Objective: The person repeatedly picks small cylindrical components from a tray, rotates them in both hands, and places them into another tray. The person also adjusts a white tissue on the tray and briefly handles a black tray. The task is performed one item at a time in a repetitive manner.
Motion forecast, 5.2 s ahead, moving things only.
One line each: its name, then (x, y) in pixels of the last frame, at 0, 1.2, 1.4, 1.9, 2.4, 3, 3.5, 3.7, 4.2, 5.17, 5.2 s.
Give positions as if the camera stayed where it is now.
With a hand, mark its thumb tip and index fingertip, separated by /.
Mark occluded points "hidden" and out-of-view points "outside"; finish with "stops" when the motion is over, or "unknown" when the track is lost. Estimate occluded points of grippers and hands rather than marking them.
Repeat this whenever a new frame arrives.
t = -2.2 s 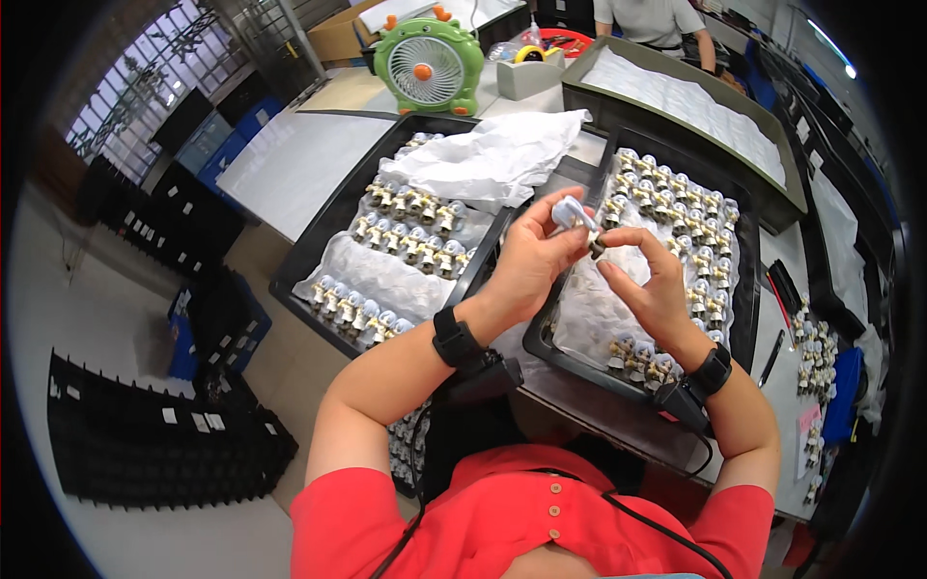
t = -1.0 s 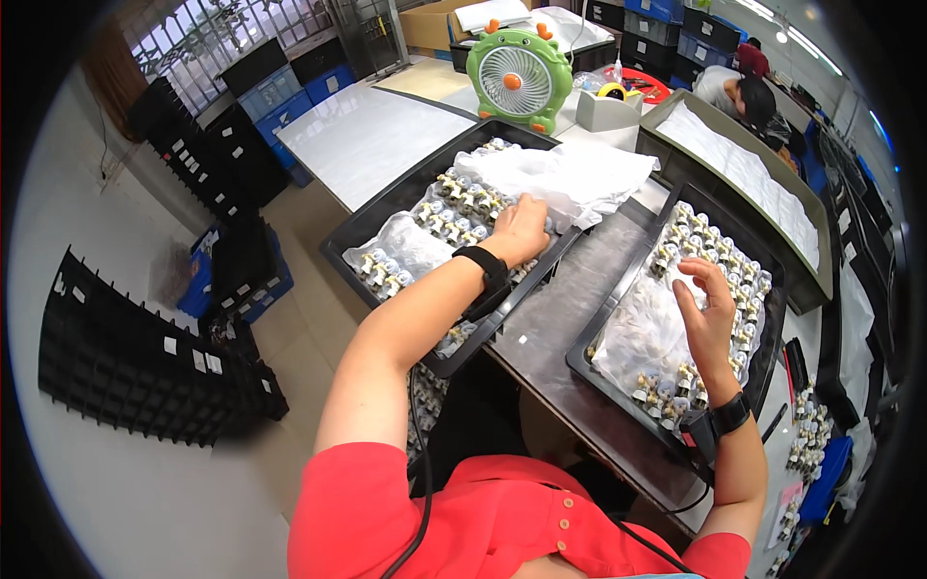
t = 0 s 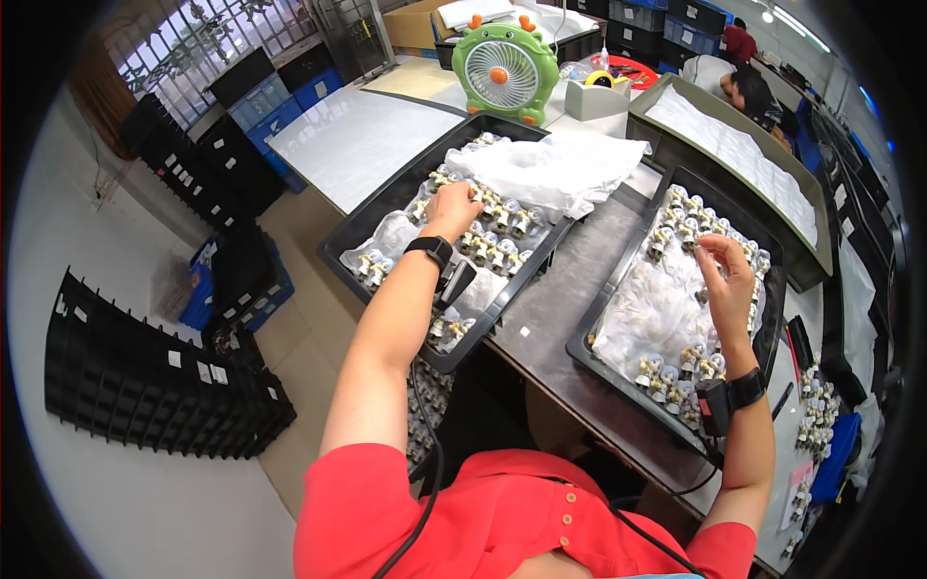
white tissue sheet: (559, 169) (559, 169) (559, 169) (559, 169) (559, 169) (561, 158) (480, 204) (429, 223) (413, 229) (477, 129) (479, 127)
left hand: (480, 207)/(469, 198) (541, 234)/(523, 230) (540, 240)/(522, 235) (515, 223)/(496, 217) (517, 217)/(497, 193) (492, 163)/(491, 169) (368, 208)/(377, 206) (335, 233)/(343, 230) (312, 240)/(323, 223) (439, 64)/(453, 49) (443, 57)/(454, 42)
right hand: (702, 252)/(703, 244) (692, 256)/(692, 251) (691, 259)/(691, 253) (688, 261)/(688, 255) (686, 265)/(684, 258) (687, 260)/(687, 254) (672, 274)/(671, 269) (668, 276)/(668, 270) (639, 300)/(637, 291) (499, 179)/(537, 138) (498, 172)/(545, 127)

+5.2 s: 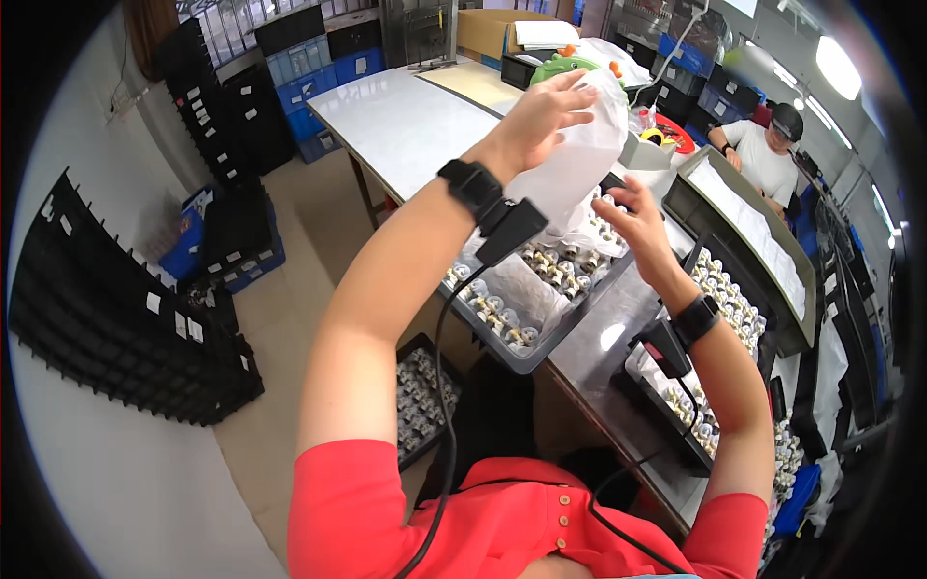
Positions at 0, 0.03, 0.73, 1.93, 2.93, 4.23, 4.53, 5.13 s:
white tissue sheet: (577, 156) (577, 155) (579, 154) (569, 200) (551, 196) (514, 257) (519, 269) (513, 274)
left hand: (593, 93)/(589, 81) (597, 89)/(591, 75) (530, 104)/(507, 85) (575, 214)/(582, 194) (475, 210)/(482, 194) (415, 215)/(419, 212) (454, 195)/(459, 189) (491, 206)/(488, 199)
right hand: (594, 208)/(621, 180) (598, 202)/(630, 173) (621, 183)/(619, 181) (615, 198)/(605, 203) (632, 197)/(626, 177) (535, 356)/(521, 338) (553, 262)/(549, 236) (540, 300)/(545, 276)

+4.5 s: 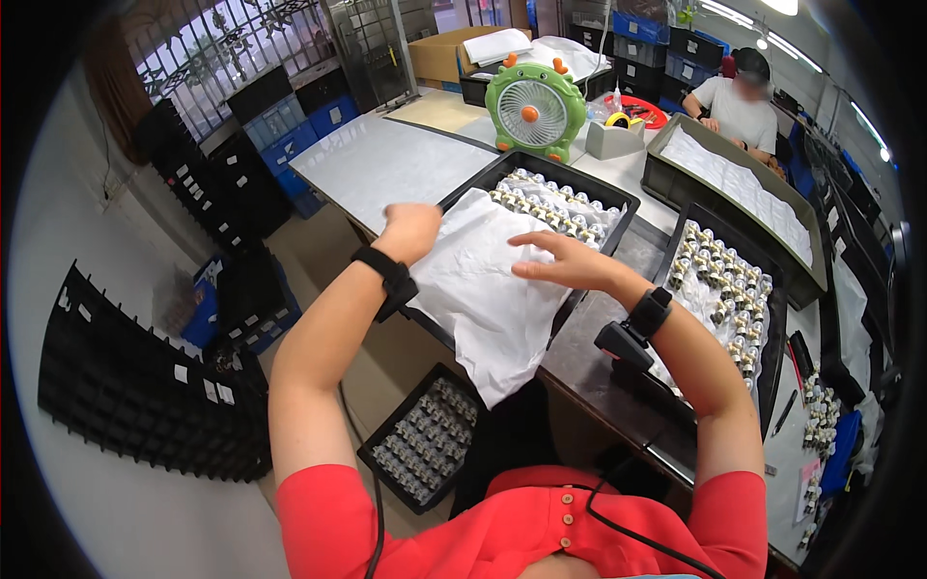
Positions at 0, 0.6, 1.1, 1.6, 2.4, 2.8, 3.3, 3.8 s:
small blue-haired figurine: hidden (464, 217) (460, 225) (457, 232) stops
small blue-haired figurine: (717, 311) (717, 311) (717, 311) (717, 311) (717, 311) (717, 311) (717, 311) (717, 286)
left hand: (422, 231)/(426, 224) (464, 231)/(460, 225) (456, 243)/(452, 221) (452, 251)/(449, 234) (443, 225)/(442, 222) (448, 240)/(444, 226) (549, 243)/(546, 217) (683, 316)/(685, 309)
right hand: (519, 276)/(516, 249) (526, 312)/(529, 287) (598, 379)/(580, 342) (643, 359)/(636, 332) (645, 366)/(638, 340) (645, 367)/(638, 342) (643, 365)/(634, 339) (705, 301)/(710, 276)

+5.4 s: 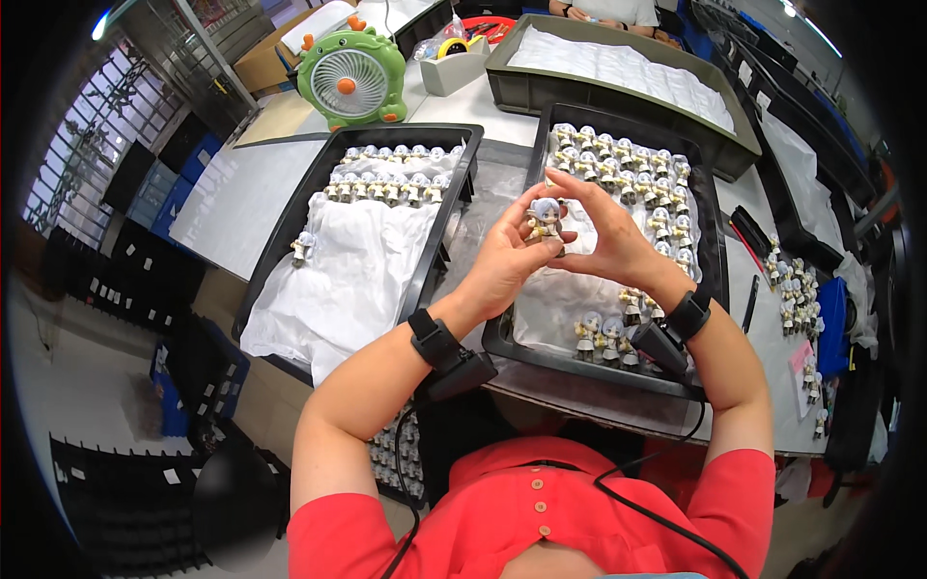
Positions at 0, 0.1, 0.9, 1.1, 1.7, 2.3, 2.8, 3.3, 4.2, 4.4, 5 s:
small blue-haired figurine: (545, 224) (547, 222) (550, 219) (552, 221) (549, 231) (548, 231) (551, 220) (377, 209) hidden hidden hidden
left hand: (562, 239)/(552, 187) (558, 237)/(549, 186) (533, 209)/(547, 186) (531, 208)/(548, 189) (556, 241)/(561, 200) (542, 227)/(567, 204) (538, 209)/(555, 184) (396, 208)/(394, 189) (390, 269)/(393, 269) (386, 267)/(395, 256) (508, 326)/(532, 283)
right hand: (557, 263)/(551, 171) (555, 259)/(552, 171) (554, 258)/(555, 167) (555, 259)/(559, 166) (551, 263)/(550, 190) (546, 278)/(546, 197) (552, 269)/(550, 187) (565, 215)/(558, 175) (555, 219)/(549, 201) stops

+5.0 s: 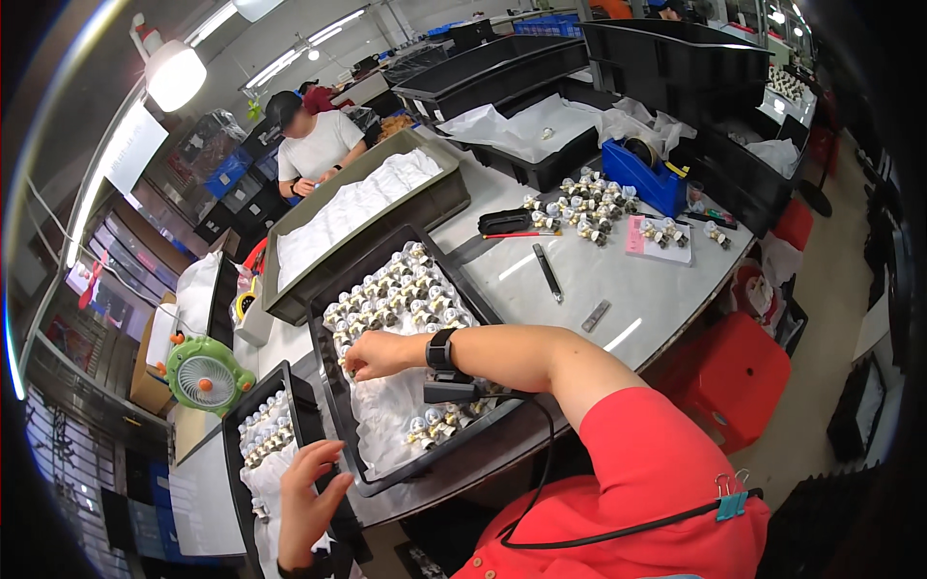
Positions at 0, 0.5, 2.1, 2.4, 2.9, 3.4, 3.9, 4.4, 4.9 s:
empty black plastic tray: (675, 65) (675, 65) (688, 9) (816, 94) (890, 283) (797, 375) (753, 383) (741, 369) (739, 370)
left hand: (351, 479)/(340, 447) (404, 449)/(404, 434) (393, 440)/(392, 438) (388, 444)/(389, 441) (390, 441)/(394, 437) (385, 440)/(388, 436) stops
right hand: (360, 379)/(352, 368) (345, 222)/(341, 212) (744, 47)/(745, 43) unknown

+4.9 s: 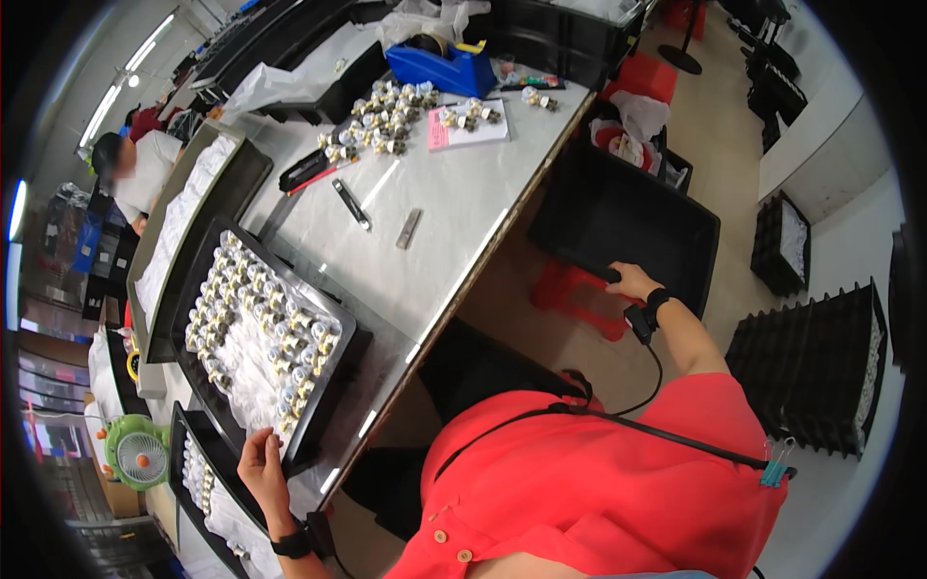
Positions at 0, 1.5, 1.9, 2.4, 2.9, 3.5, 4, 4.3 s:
empty black plastic tray: (626, 232) (626, 223) (625, 226) (624, 223) (623, 222) (628, 221) (640, 222) (654, 228)
left hand: (270, 437)/(271, 431) (273, 436)/(271, 429) (272, 435)/(272, 430) (275, 435)/(273, 429) (277, 433)/(274, 428) (280, 434)/(276, 426) (266, 399)/(257, 367) (289, 321)/(294, 288)
right hand: (606, 288)/(609, 265) (594, 266)/(600, 266) (591, 264)/(598, 265) (589, 256)/(595, 253) (583, 258)/(589, 252) (568, 243)/(574, 239) (582, 204)/(587, 200) (585, 194)/(582, 192)

